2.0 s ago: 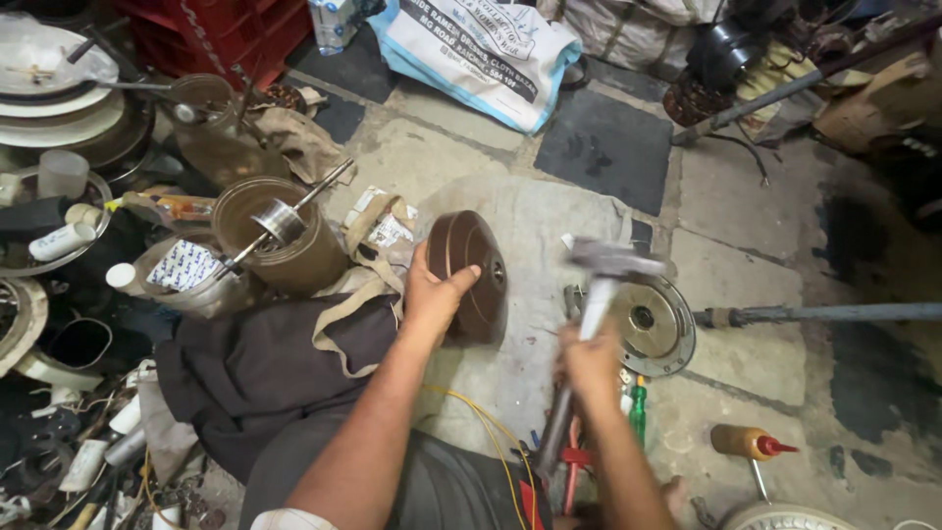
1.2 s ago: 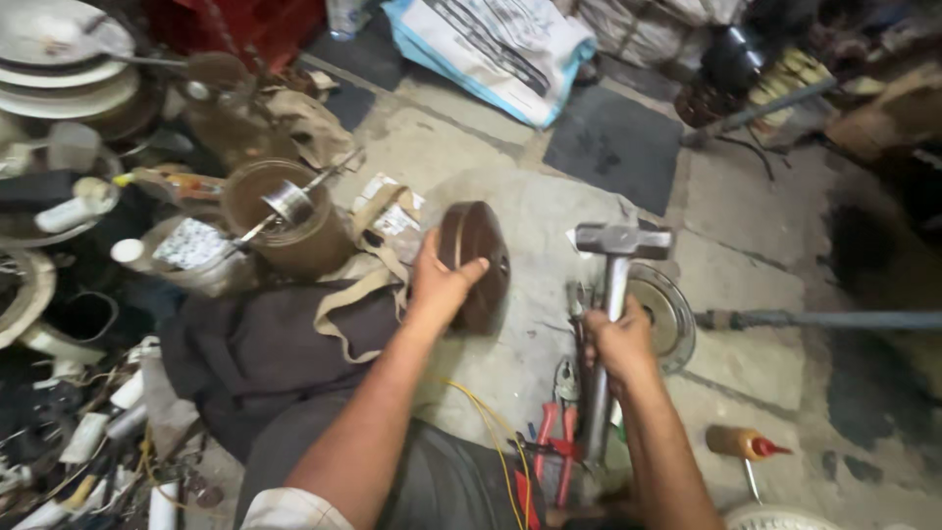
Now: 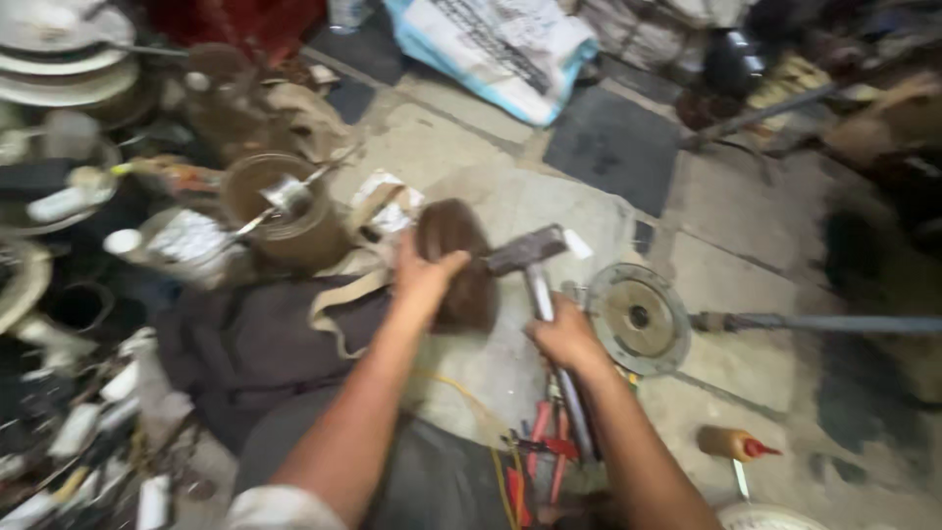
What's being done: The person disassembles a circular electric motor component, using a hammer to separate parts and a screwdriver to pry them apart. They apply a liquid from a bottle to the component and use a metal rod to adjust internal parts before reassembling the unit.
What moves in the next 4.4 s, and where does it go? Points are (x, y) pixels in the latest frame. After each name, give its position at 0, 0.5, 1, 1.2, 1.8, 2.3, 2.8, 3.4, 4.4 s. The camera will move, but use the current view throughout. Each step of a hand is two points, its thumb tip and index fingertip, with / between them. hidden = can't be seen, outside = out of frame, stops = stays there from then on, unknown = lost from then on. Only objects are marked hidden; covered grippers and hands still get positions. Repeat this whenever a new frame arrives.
round brown fan motor housing with stator: (456, 265) (455, 269) (536, 329) (539, 336) (550, 336) (557, 341) (543, 331) (547, 331) (536, 323)
steel hammer: (549, 317) (549, 325) (576, 443) (568, 466) stops
left hand: (465, 257)/(426, 224) (470, 261)/(434, 228) (543, 396)/(576, 364) (551, 392)/(570, 378) (501, 368)/(499, 335) (481, 321)/(501, 308) (459, 306)/(497, 306) (478, 313)/(497, 304) (464, 304)/(500, 299)
right hand: (545, 319)/(550, 304) (542, 337)/(548, 324) (559, 431)/(560, 435) (578, 407)/(567, 419) (580, 378)/(577, 357) (600, 401)/(587, 357) (595, 378)/(580, 348) (609, 360)/(579, 344) (589, 378)/(587, 338)

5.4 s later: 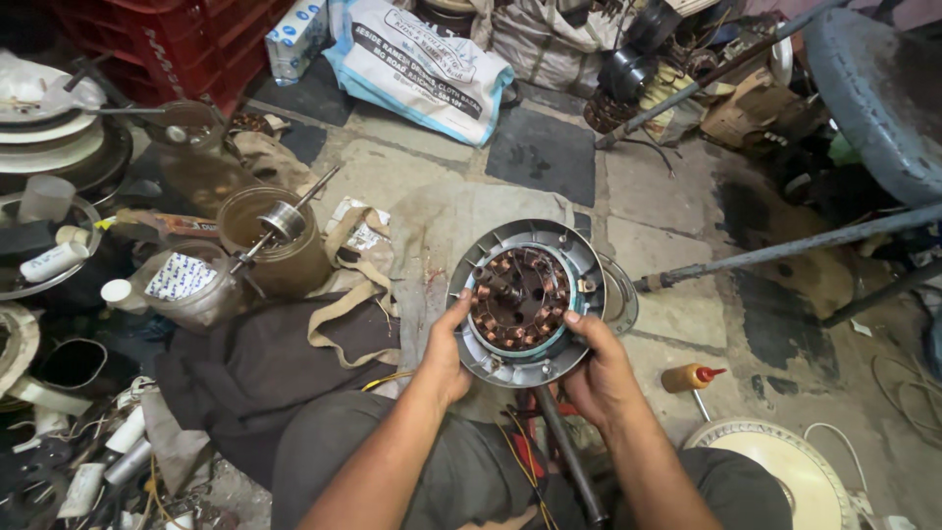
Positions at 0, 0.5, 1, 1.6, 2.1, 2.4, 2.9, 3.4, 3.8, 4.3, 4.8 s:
round brown fan motor housing with stator: (525, 302) (532, 298) (532, 299) (533, 303) (534, 298) (542, 302) (545, 302) (545, 302) (529, 295) (494, 308) (482, 303)
left hand: (466, 292)/(493, 292) (472, 294)/(497, 291) (485, 299)/(498, 301) (486, 302)/(498, 302) (486, 304)/(493, 288) (496, 308)/(496, 283) (497, 309)/(497, 281) (496, 308)/(498, 281) (454, 283)/(490, 283) (505, 368)/(510, 297) (489, 316)/(481, 274)
right hand: (572, 316)/(546, 303) (582, 297)/(551, 295) (573, 305)/(557, 300) (575, 312)/(561, 301) (581, 321)/(569, 304) (588, 330)/(573, 305) (589, 332)/(574, 305) (591, 327)/(574, 306) (579, 317)/(568, 294) (515, 303)/(505, 308) (511, 339)/(507, 322)

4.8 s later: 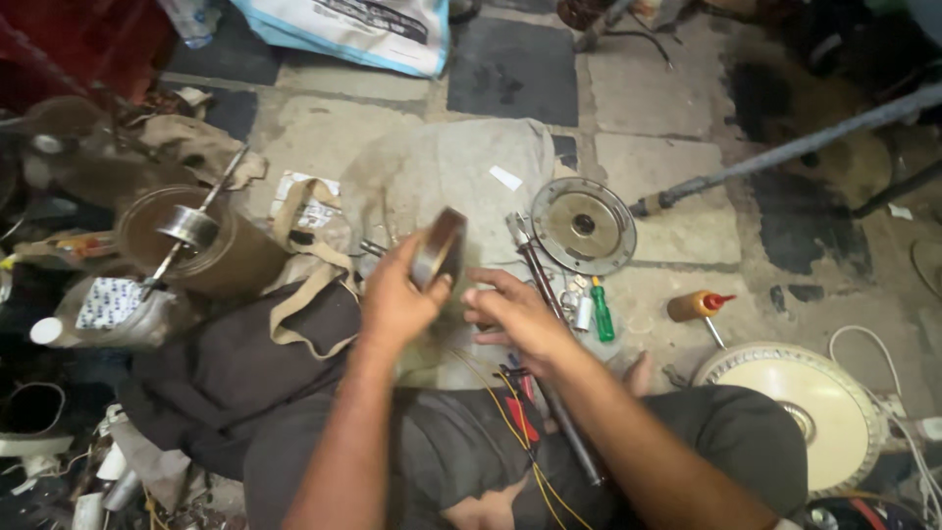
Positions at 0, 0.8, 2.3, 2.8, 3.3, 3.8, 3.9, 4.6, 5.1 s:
round brown fan motor housing with stator: (437, 265) (389, 249) (382, 251) (381, 254) (410, 228) (439, 236) (443, 250) (420, 285) (419, 290)
oil bottle with red nozzle: (696, 306) (705, 292) (445, 232) (533, 227) hidden hidden hidden hidden hidden
left hand: (448, 278)/(430, 232) (375, 221)/(362, 203) (374, 218)/(364, 204) (380, 218)/(355, 202) (440, 255)/(397, 225) (472, 272)/(435, 229) (472, 284)/(436, 236) outside (101, 510)/(116, 490)
right hand: (478, 299)/(475, 276) (695, 299)/(717, 285) (466, 256)/(456, 218) (524, 252)/(542, 212) (432, 308)/(436, 270) (443, 285)/(445, 256) (438, 282)/(440, 256) (423, 269)/(428, 232) (419, 279)/(426, 234)

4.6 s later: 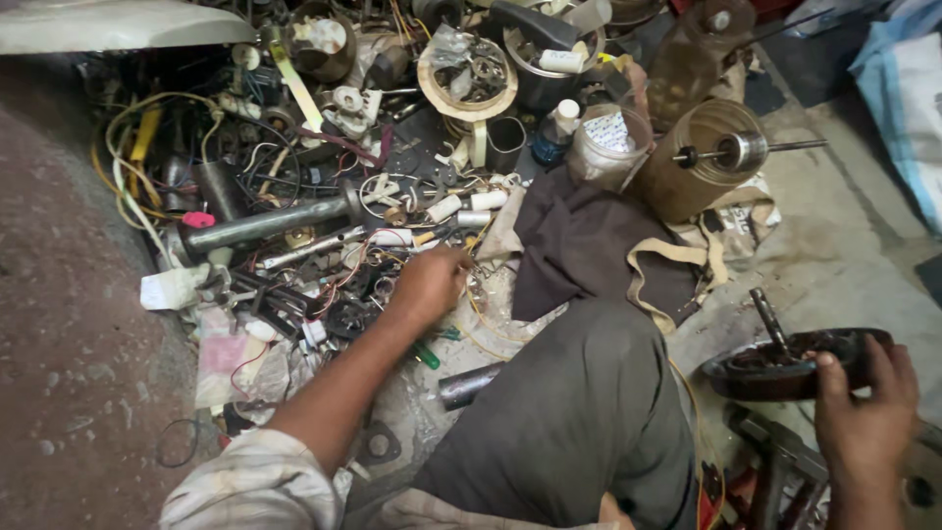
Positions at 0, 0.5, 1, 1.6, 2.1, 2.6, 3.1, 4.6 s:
round brown fan motor housing with stator: (795, 365) (821, 374) (835, 379) (888, 378) (899, 365) (894, 363) (899, 358) (882, 372)
small metal bolt: hidden (520, 245) (825, 313) (870, 387) (888, 391) (889, 387) hidden hidden
left hand: (466, 275)/(470, 266) (523, 225)/(533, 224) (811, 321)/(829, 312) (875, 387)/(901, 365) (893, 390)/(913, 368) (903, 387)/(912, 371) (905, 381)/(879, 374) (895, 388)/(878, 385)
right hand: (824, 363)/(870, 352) (843, 372)/(898, 357) (888, 395)/(922, 375) (915, 400)/(882, 384) outside/(906, 382) (909, 392)/(878, 381) (906, 393)/(875, 383) (870, 402)/(901, 391)

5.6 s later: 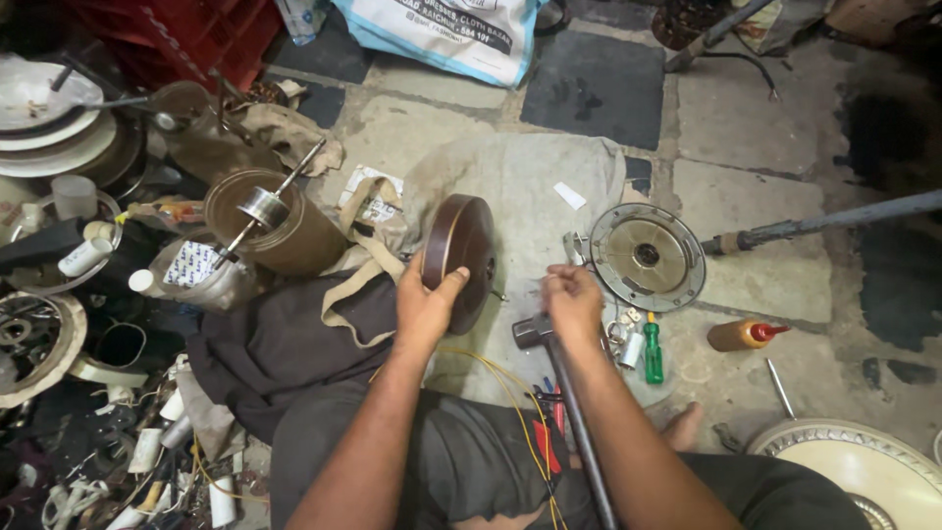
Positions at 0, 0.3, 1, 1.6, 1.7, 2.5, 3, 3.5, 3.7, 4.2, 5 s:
small metal bolt: (500, 296) (500, 296) (504, 269) (491, 267) (494, 268) stops
right hand: (551, 275)/(549, 268) (512, 300)/(514, 290) (513, 267)/(512, 259) (503, 265)/(503, 275) (507, 256)/(507, 283) (501, 262)/(499, 257) (502, 265)/(506, 253) (515, 259)/(520, 256) (509, 265)/(516, 261) (507, 271)/(507, 269) (509, 255)/(512, 285)

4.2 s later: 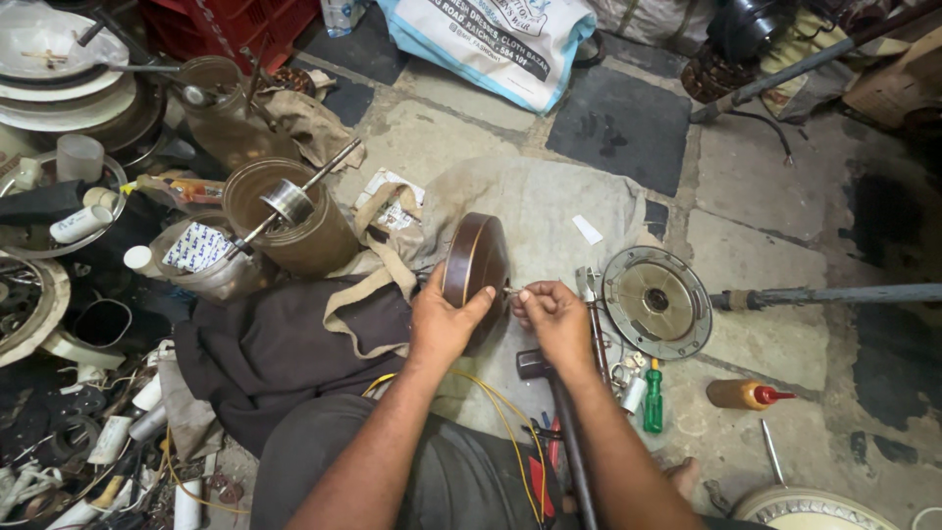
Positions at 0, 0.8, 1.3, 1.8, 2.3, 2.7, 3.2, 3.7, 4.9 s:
round brown fan motor housing with stator: (477, 280) (483, 273) (478, 269) (470, 292) (481, 283) (478, 275) (480, 304) (468, 301) (519, 293)
short steel rod: hidden hidden hidden hidden hidden hidden hidden outside (594, 279)
left hand: (490, 290)/(471, 267) (496, 293)/(481, 268) (499, 298)/(460, 257) (477, 297)/(465, 272) (448, 308)/(451, 295) (154, 447)/(138, 421) (52, 380)/(28, 375) outside (548, 255)/(561, 239)
right hand: (525, 295)/(525, 293) (530, 279)/(528, 310) (576, 297)/(587, 277) (538, 297)/(562, 258) (481, 306)/(472, 247) (460, 280)/(466, 234) (489, 303)/(504, 248) (472, 306)/(504, 233) (580, 290)/(570, 287)

